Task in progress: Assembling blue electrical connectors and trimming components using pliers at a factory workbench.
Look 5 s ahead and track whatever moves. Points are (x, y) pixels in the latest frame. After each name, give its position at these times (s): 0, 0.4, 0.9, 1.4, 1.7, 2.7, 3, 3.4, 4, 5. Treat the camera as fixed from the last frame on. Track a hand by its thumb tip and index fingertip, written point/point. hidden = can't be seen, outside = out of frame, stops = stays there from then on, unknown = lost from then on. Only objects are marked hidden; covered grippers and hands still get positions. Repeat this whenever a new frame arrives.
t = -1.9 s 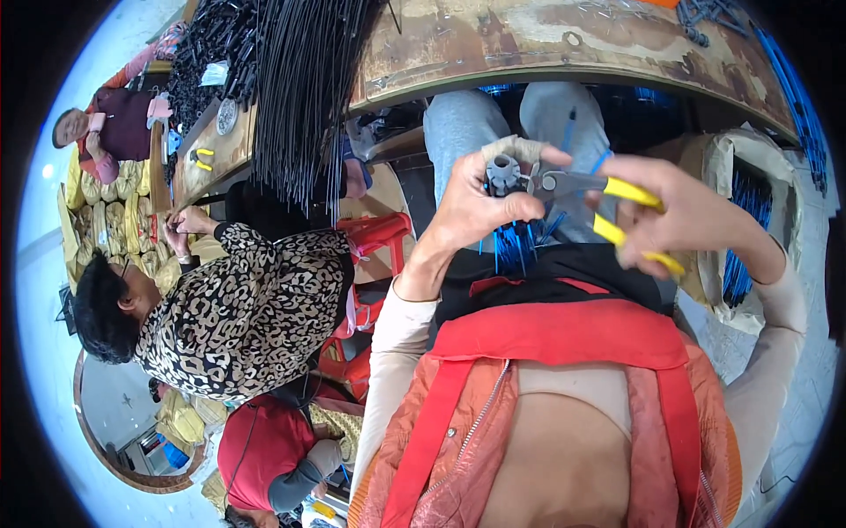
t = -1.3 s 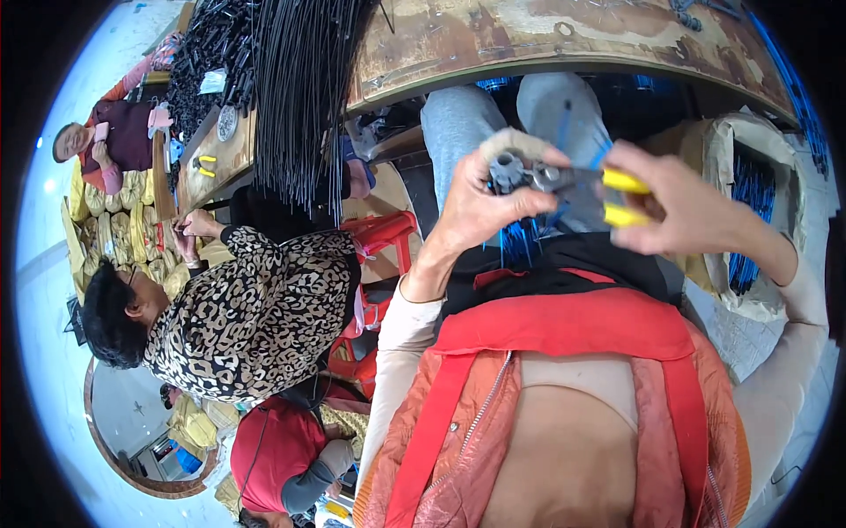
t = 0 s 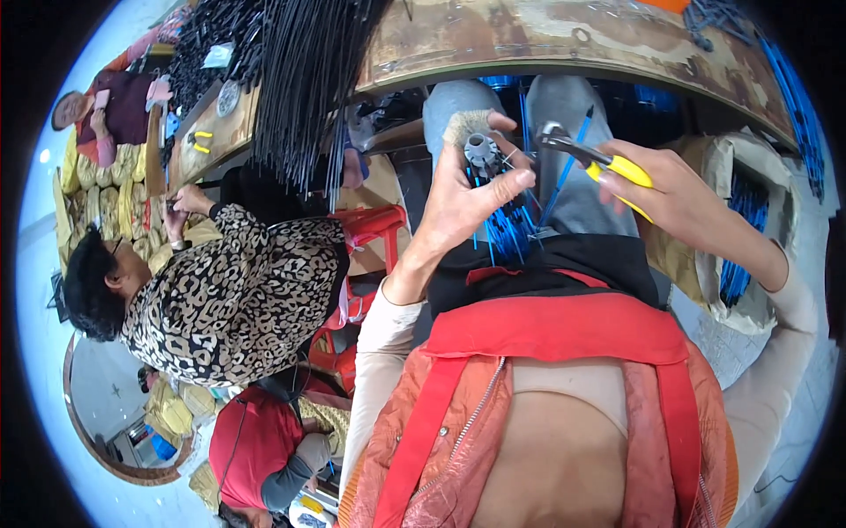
yellow-handled pliers: (595, 161) (578, 191) (582, 193) (603, 184) (600, 180) (582, 207) (583, 218) (584, 186) (637, 62) (661, 39)
blue rib assembly with gray hub: (501, 205) (502, 204) (509, 213) (515, 208) (514, 205) (502, 221) (502, 230) (501, 208) (414, 193) (534, 210)
left hand: (536, 173)/(520, 133) (541, 189)/(528, 154) (552, 216)/(544, 167) (568, 207)/(563, 156) (566, 217)/(563, 166) (545, 217)/(540, 163) (544, 230)/(529, 198) (547, 200)/(525, 177) (335, 95)/(363, 95) (471, 209)/(486, 190)
right hand: (605, 184)/(594, 160) (595, 212)/(581, 184) (604, 225)/(582, 171) (638, 216)/(616, 166) (620, 216)/(624, 172) (596, 230)/(602, 212) (589, 234)/(598, 242) (585, 211)/(622, 229) (628, 77)/(635, 59) (539, 217)/(526, 185)

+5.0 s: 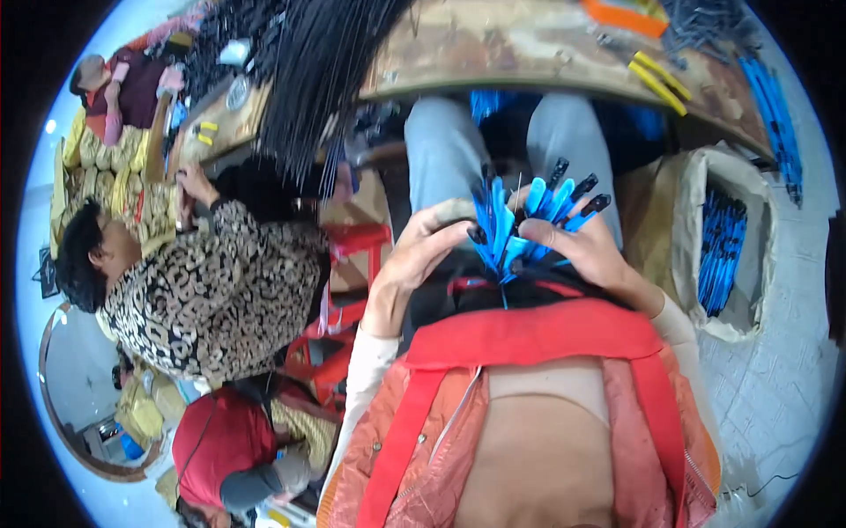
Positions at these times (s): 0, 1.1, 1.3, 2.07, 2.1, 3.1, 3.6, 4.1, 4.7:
blue rib assembly with gray hub: (522, 227) (504, 265) (508, 260) (539, 222) (543, 220) (540, 207) (525, 235) (521, 217) (507, 207)
small gray notched cap: hidden hidden hidden hidden hidden hidden (521, 199) (514, 181) (513, 187)
left hand: (461, 226)/(477, 209) (490, 244)/(491, 258) (490, 230)/(495, 242) (530, 239)/(532, 217) (530, 239)/(532, 219) (530, 221)/(542, 198) (521, 249)/(511, 207) (511, 233)/(508, 209) (503, 218)/(501, 184)
right hand: (527, 231)/(515, 203) (521, 283)/(514, 265) (525, 262)/(522, 245) (545, 230)/(541, 218) (548, 233)/(542, 217) (693, 85)/(686, 71) (524, 183)/(522, 189) (520, 157)/(520, 168) (520, 179)/(513, 175)

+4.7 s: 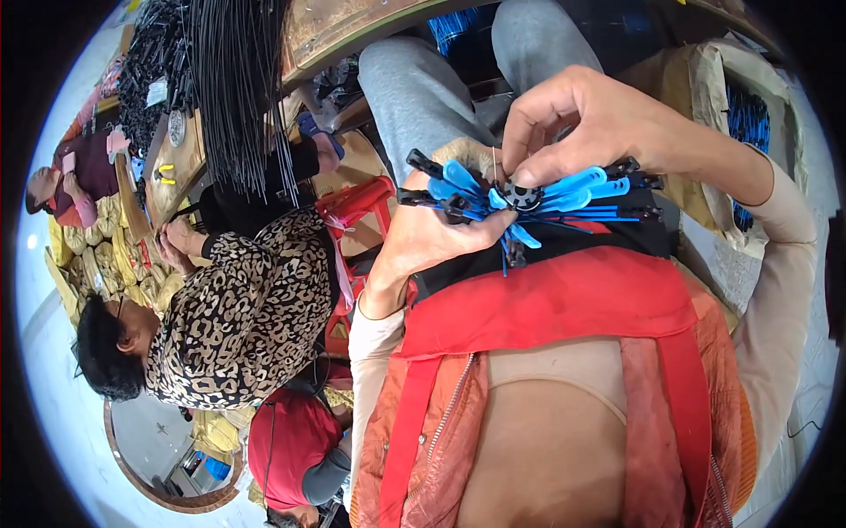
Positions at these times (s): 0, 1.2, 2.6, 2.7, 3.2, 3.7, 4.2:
blue rib assembly with gray hub: (516, 205) (528, 219) (548, 189) (533, 182) (476, 101) (491, 103) (496, 136)
small gray notched cap: (521, 194) (528, 211) (543, 180) (526, 171) (467, 83) (488, 95) (492, 131)
left hand: (513, 219)/(505, 177) (489, 223)/(511, 195) (512, 187)/(514, 171) (494, 173)/(497, 154) (483, 130)/(448, 107) (506, 110)/(468, 91) (508, 153)/(491, 124)
right hand: (529, 185)/(519, 174) (535, 238)/(529, 199) (554, 199)/(530, 143) (537, 186)/(510, 134) (465, 99)/(468, 73) (535, 96)/(500, 55) (517, 156)/(511, 148)

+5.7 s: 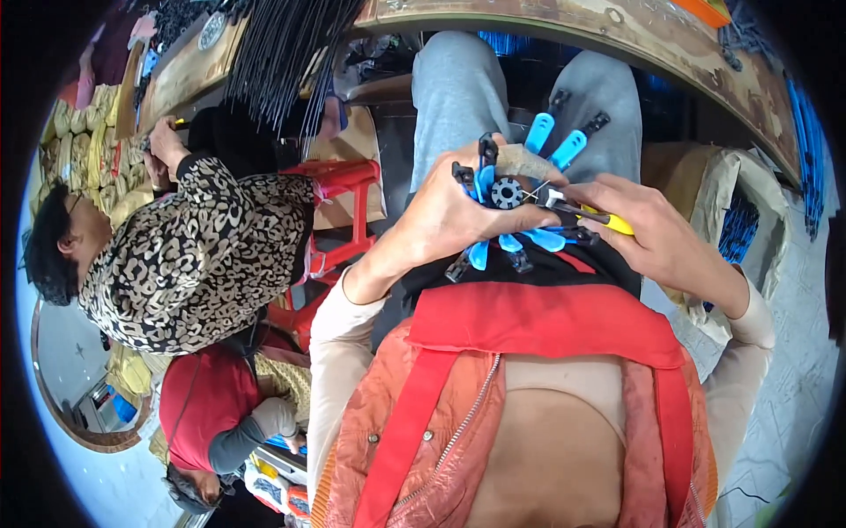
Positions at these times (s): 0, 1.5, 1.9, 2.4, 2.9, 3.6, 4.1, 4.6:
yellow-handled pliers: (588, 213) (597, 197) (591, 201) (595, 232) (601, 222) (692, 64) (717, 68) (717, 68)
blue rib assembly with gray hub: (516, 205) (504, 176) (502, 177) (506, 212) (517, 196) (477, 133) hidden hidden
small gray notched cap: (506, 193) (503, 168) (497, 169) (500, 201) (504, 189) hidden hidden hidden
left hand: (542, 220)/(552, 179) (538, 208)/(544, 161) (537, 212)/(542, 163) (535, 247)/(541, 205) (545, 228)/(542, 200) (413, 79)/(430, 78) unknown
right hand: (594, 230)/(572, 196) (623, 237)/(605, 189) (619, 227)/(604, 186) (594, 250)/(593, 234) (591, 239)/(616, 250) (664, 73)/(688, 59) (759, 219)/(789, 163) (790, 171)/(815, 173)

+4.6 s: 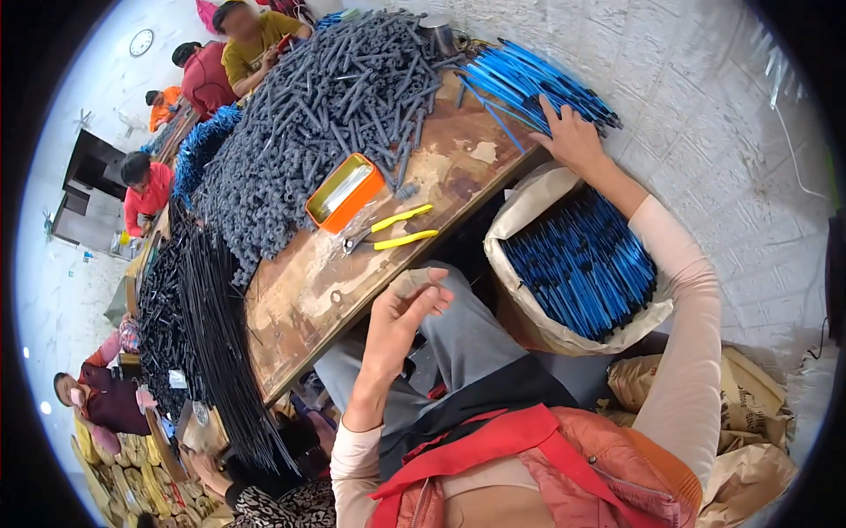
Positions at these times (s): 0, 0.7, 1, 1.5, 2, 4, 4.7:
blue rib assembly with gray hub: (526, 95) (521, 124) stops
left hand: (434, 292)/(441, 274) (423, 312)/(433, 300) (420, 305)/(430, 293) unknown
right hand: (536, 136)/(539, 96) (451, 111)/(449, 107) (457, 97)/(459, 98) (427, 68)/(429, 73) (430, 102)/(423, 116) (570, 288)/(569, 276) (584, 267)/(582, 255)

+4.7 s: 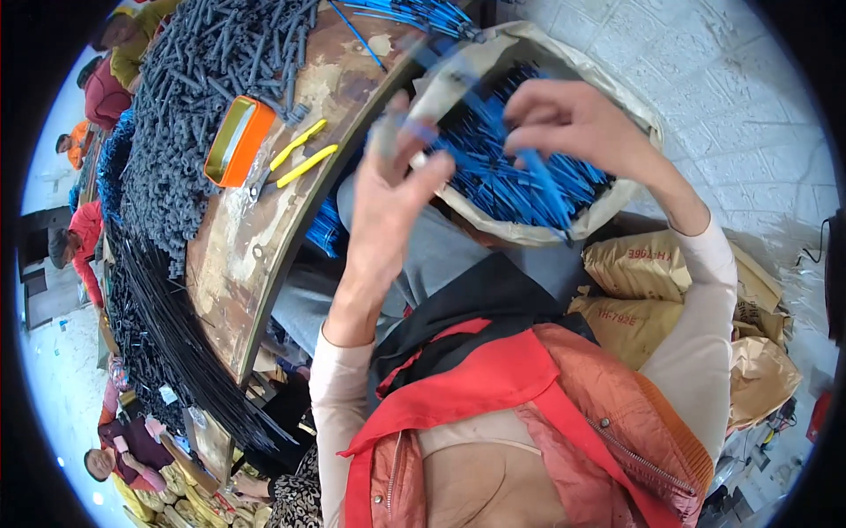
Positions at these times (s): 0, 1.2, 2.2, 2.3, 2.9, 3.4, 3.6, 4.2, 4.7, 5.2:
bunch of loose blue ribs: (500, 129) (363, 174) (347, 183) (348, 184) (354, 240) (343, 208) (351, 204) (339, 194) (351, 250) (337, 246)
left hand: (443, 155)/(409, 108) (356, 160)/(364, 148) (326, 156)/(335, 134) (333, 150)/(344, 128) (313, 193)/(323, 170) (313, 166)/(319, 145) (319, 160)/(322, 140) (337, 164)/(338, 153) (330, 239)/(328, 221) (318, 229)/(324, 209)
right hand: (520, 143)/(515, 130) (569, 104)/(561, 96) (564, 79)/(546, 74) (557, 90)/(538, 86) (539, 168)/(530, 152) (576, 139)/(561, 121) (554, 124)/(538, 106) (457, 214)/(437, 178) (450, 221)/(443, 213) (530, 143)/(531, 129)

